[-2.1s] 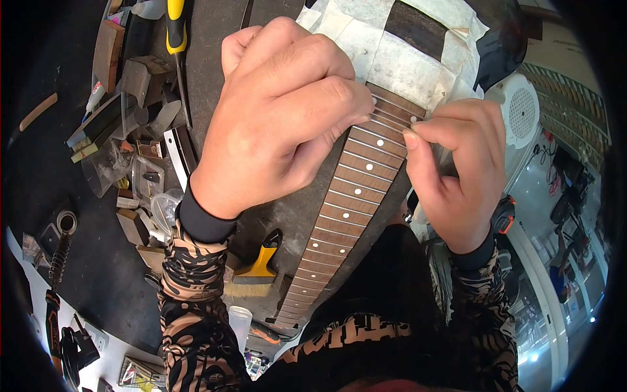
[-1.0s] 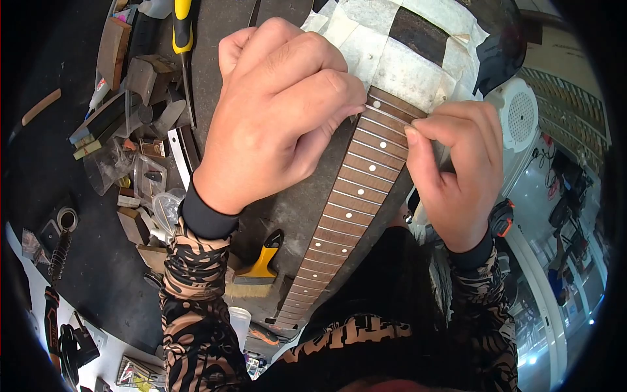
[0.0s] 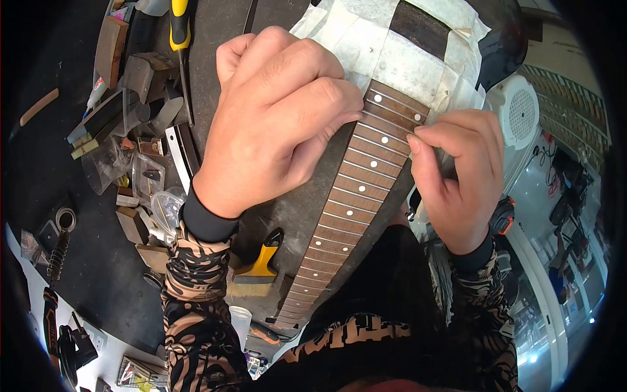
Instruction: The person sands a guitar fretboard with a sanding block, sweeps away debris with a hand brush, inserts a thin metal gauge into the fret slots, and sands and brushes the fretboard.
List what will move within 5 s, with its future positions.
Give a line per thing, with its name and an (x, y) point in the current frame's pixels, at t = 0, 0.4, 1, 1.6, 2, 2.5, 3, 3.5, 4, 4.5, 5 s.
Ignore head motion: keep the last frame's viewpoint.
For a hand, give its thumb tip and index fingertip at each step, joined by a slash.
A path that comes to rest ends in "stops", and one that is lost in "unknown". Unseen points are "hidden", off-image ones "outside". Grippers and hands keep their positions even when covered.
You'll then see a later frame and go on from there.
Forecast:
thin metal gauge strip: (388, 122) (386, 128) (386, 136) (388, 139) (387, 139) (321, 194) (204, 113) (172, 118) stops
yellow-handled brush: (257, 272) (257, 272) (257, 272) (257, 272) (257, 272) (257, 272) (258, 272) (220, 348) (449, 247) outside (223, 323)
left hand: (341, 113)/(346, 103) (341, 115)/(345, 106) (345, 127)/(352, 114) (350, 131)/(359, 120) (350, 135)/(359, 124) (273, 220)/(273, 211) (266, 281)/(242, 263) (228, 326)/(188, 314) (442, 220)/(403, 204) (313, 360)/(281, 358) (224, 299)/(215, 292)
right hand: (411, 143)/(419, 136) (411, 147)/(420, 140) (414, 151)/(422, 143) (417, 156)/(427, 148) (417, 156)/(428, 149) (378, 210)/(385, 213) (198, 131)/(192, 124) (459, 18)/(444, 6) (481, 74)/(469, 63) (461, 147)/(432, 149) (335, 277)/(323, 274)

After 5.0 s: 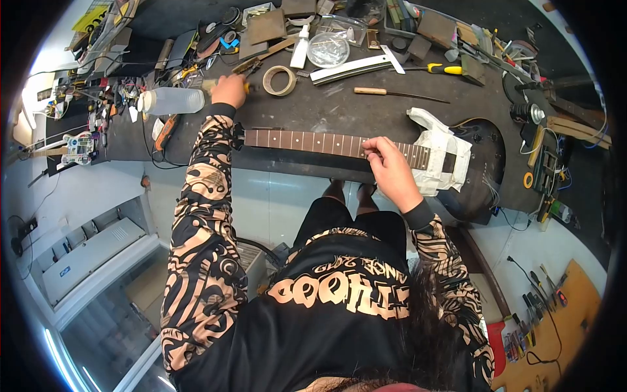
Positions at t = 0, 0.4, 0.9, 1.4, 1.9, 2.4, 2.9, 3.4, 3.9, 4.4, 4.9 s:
yellow-handled brush: (225, 88) (242, 94) stops
brown sanding block: (266, 26) (274, 24) (285, 43) (361, 150) (425, 175) (424, 177) (423, 175) (415, 176) (411, 172) (408, 167) (422, 170)
left hand: (239, 85)/(241, 77) (273, 40)/(270, 18) (287, 57)/(284, 42) (365, 165)/(362, 144) (415, 188)/(421, 167) (412, 190)/(422, 168) (411, 189)/(420, 167) (409, 190)/(418, 168) (411, 188)/(418, 165) (408, 183)/(414, 161) (412, 183)/(420, 162)
right hand: (372, 153)/(368, 148) (392, 169)/(390, 161) (426, 199)/(425, 191) (435, 183)/(430, 165) (438, 184)/(432, 167) (439, 182)/(433, 166) stops

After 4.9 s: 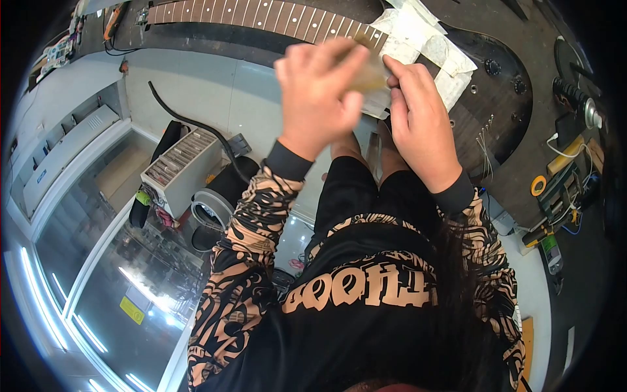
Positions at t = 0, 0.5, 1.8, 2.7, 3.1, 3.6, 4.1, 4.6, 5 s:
yellow-handled brush: outside outside outside outside outside outside (88, 29) (154, 21) (150, 29)
brown sanding block: (364, 67) (357, 46) (365, 45) (262, 20) outside hidden hidden hidden hidden
left hand: (335, 81)/(358, 49) (338, 66)/(349, 35) (328, 63)/(340, 28) (219, 38)/(219, 9) outside outside (70, 32)/(68, 36) (129, 19)/(132, 21) (125, 26)/(132, 26)
right hand: (399, 94)/(386, 59) (400, 93)/(390, 56) (413, 99)/(427, 46) (353, 79)/(343, 20) (307, 70)/(307, 14) (336, 92)/(350, 42) (356, 96)/(364, 44) (415, 120)/(432, 77) (428, 135)/(444, 97)

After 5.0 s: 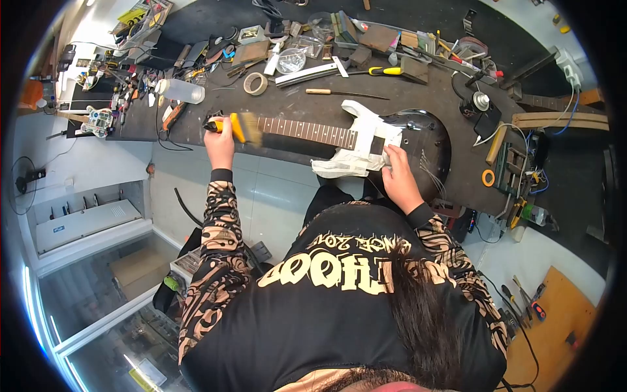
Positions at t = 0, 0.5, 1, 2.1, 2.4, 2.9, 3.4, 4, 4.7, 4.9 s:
yellow-handled brush: (236, 127) (302, 123) (279, 116) (202, 146) (187, 143) (190, 137) (203, 109) (246, 51) (257, 49) (257, 49)
left hand: (231, 118)/(232, 121) (306, 119)/(303, 119) (293, 118)/(290, 115) (180, 143)/(182, 144) (161, 140)/(163, 142) (158, 134)/(161, 135) (172, 98)/(175, 97) (246, 62)/(251, 48) (349, 150)/(358, 133) (344, 148)/(353, 131)
right hand: (386, 169)/(386, 148) (381, 169)/(380, 148) (382, 170)/(382, 150) (328, 147)/(329, 127) (288, 138)/(286, 120) (229, 129)/(227, 115) (243, 130)/(242, 117) (349, 150)/(351, 130) (369, 154)/(368, 139) (369, 153)/(367, 138)

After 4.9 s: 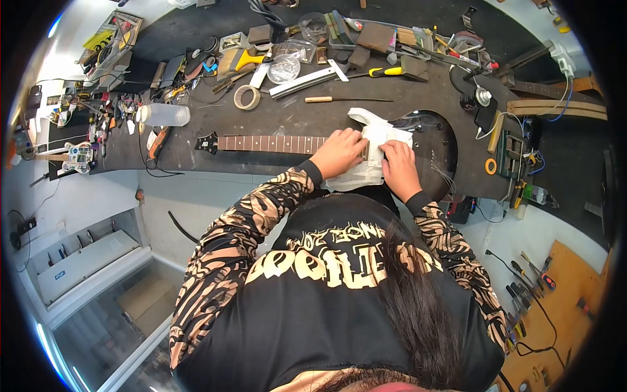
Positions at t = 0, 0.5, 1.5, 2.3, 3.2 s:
left hand: (359, 160)/(367, 142) (326, 157)/(330, 137) (232, 152)/(232, 137) (228, 152)/(227, 137) (273, 154)/(276, 137)
right hand: (385, 163)/(382, 148) (375, 163)/(371, 145) (303, 155)/(300, 136) (316, 156)/(319, 135) (359, 162)/(364, 148)

